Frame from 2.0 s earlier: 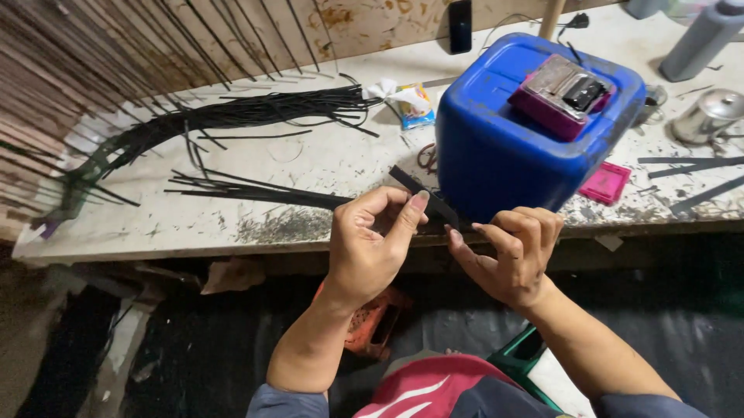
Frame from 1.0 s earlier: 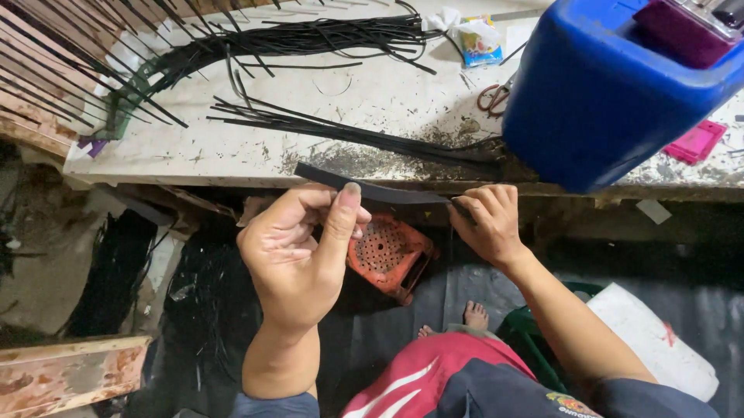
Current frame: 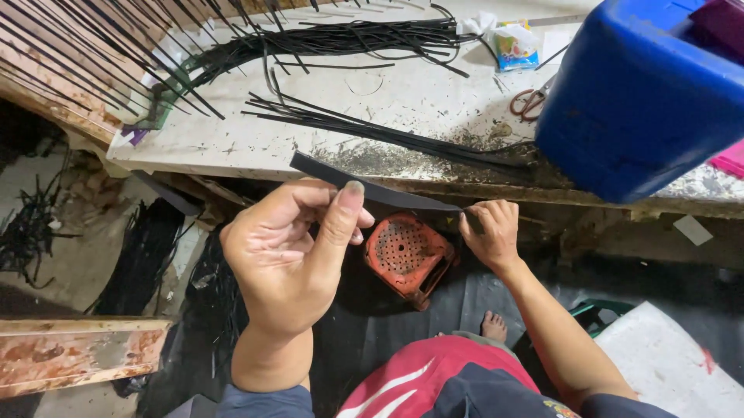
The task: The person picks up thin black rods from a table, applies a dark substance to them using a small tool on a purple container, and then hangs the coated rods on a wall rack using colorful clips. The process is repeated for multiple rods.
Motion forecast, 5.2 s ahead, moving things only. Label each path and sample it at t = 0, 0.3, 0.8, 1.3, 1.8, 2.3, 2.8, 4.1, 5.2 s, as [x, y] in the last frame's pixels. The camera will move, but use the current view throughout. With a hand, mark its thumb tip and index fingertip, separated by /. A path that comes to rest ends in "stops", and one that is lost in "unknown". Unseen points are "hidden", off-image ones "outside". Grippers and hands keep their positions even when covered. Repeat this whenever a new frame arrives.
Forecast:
flat black strip: [453, 209] [454, 212] [478, 146] [364, 67] outside outside outside outside outside
left hand: [358, 193]/[355, 210] [333, 197]/[329, 214] [255, 241]/[254, 251] [233, 230]/[242, 239] [233, 146]/[242, 154] [223, 65]/[234, 76] [216, 17]/[227, 26] unknown
right hand: [463, 212]/[470, 211] [463, 217]/[469, 215] [493, 183]/[503, 190] [406, 88]/[414, 103] outside outside outside outside unknown

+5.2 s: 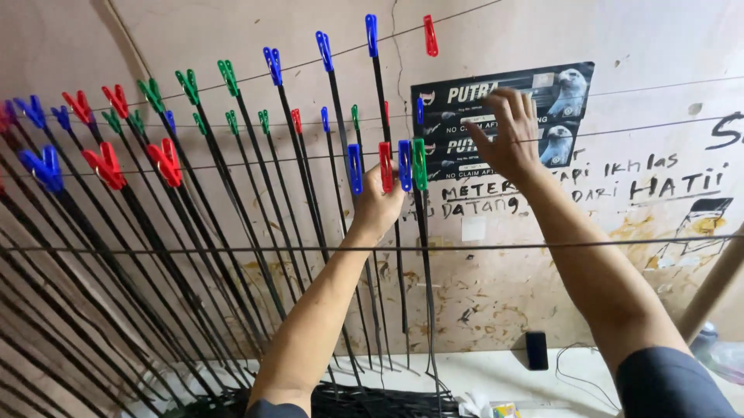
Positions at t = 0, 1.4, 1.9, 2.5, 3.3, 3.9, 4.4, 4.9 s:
flat black strip: [428, 284] [440, 200] [442, 200] [437, 199] [439, 219] stops
left hand: [410, 172]/[409, 180] [431, 75]/[432, 80] [431, 69]/[432, 75] [429, 65]/[432, 70] [415, 94]/[411, 86] [416, 235]/[413, 228] [402, 380]/[401, 367] outside
right hand: [465, 120]/[482, 100] outside/[419, 0] outside/[420, 5] [420, 3]/[417, 8] outside [442, 178]/[437, 159] [429, 348]/[421, 326] outside

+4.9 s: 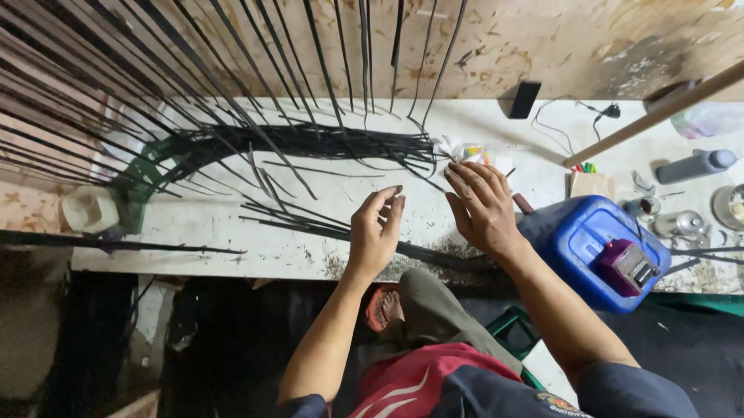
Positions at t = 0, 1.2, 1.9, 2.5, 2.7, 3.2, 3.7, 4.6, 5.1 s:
flat black strip: hidden hidden hidden hidden hidden [378, 236] [377, 236] [396, 261] [429, 260]
left hand: [400, 197]/[402, 190] [447, 293]/[450, 291] [452, 312]/[450, 317] [437, 287]/[436, 283] [431, 279]/[430, 276] [422, 267]/[422, 264] [426, 264]/[425, 261] [428, 258]/[429, 253] [443, 261]/[442, 259]
right hand: [447, 191]/[443, 173] [460, 303]/[460, 301] [466, 303]/[466, 302] [426, 266]/[427, 265] [415, 253]/[416, 250] [412, 246]/[412, 241] [413, 246]/[413, 243] [442, 260]/[440, 254] [455, 263]/[456, 255]

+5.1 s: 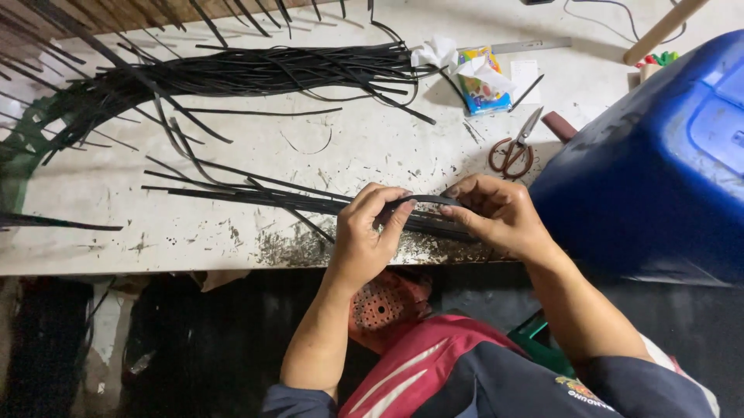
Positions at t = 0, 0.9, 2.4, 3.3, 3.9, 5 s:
flat black strip: [389, 207] [611, 137] [715, 147] [695, 132] [694, 126] [654, 128]
left hand: [413, 203]/[411, 198] [602, 130]/[615, 131] outside outside outside outside
right hand: [447, 212]/[449, 195] [659, 184]/[667, 170] outside outside outside outside

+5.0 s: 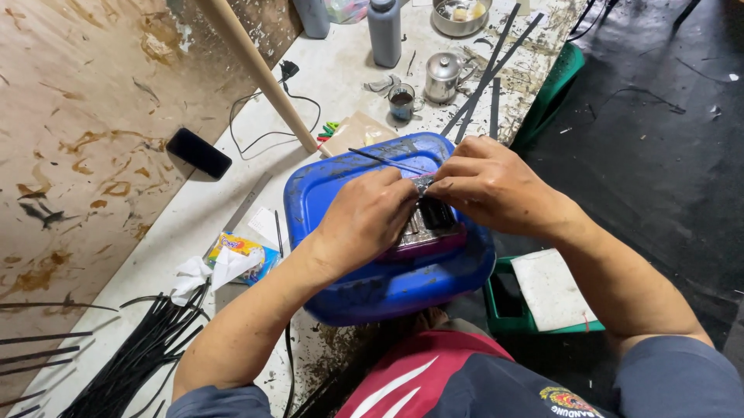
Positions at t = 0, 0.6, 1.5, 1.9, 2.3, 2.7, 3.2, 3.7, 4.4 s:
flat black strip: [288, 331] [293, 324] [299, 317] [298, 314] [427, 199] [423, 202] [431, 199] stops
right hand: [436, 192]/[434, 197] [438, 191]/[434, 194] [450, 187]/[446, 193] [448, 189]/[446, 188] [464, 188]/[462, 193] [440, 191]/[440, 196] [466, 189]/[465, 192] [458, 191]/[458, 195] [467, 191]/[469, 196]

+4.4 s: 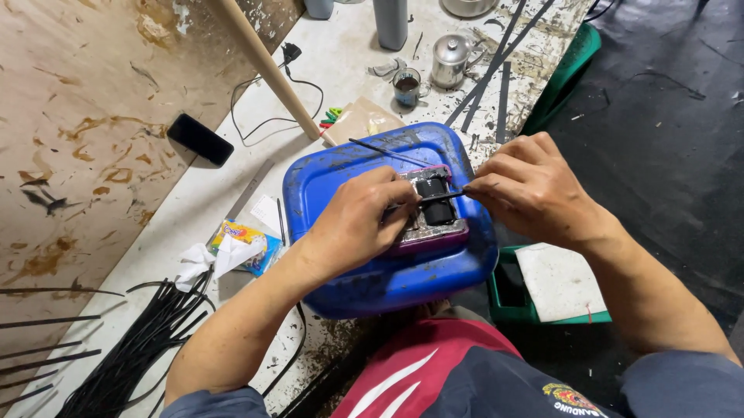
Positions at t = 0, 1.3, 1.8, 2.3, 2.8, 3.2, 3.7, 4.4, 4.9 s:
right hand: [471, 186]/[472, 191] [476, 189]/[480, 193] [458, 194]/[466, 197] [441, 201]/[448, 202] [448, 200]/[452, 200] [473, 197]/[480, 197] stops

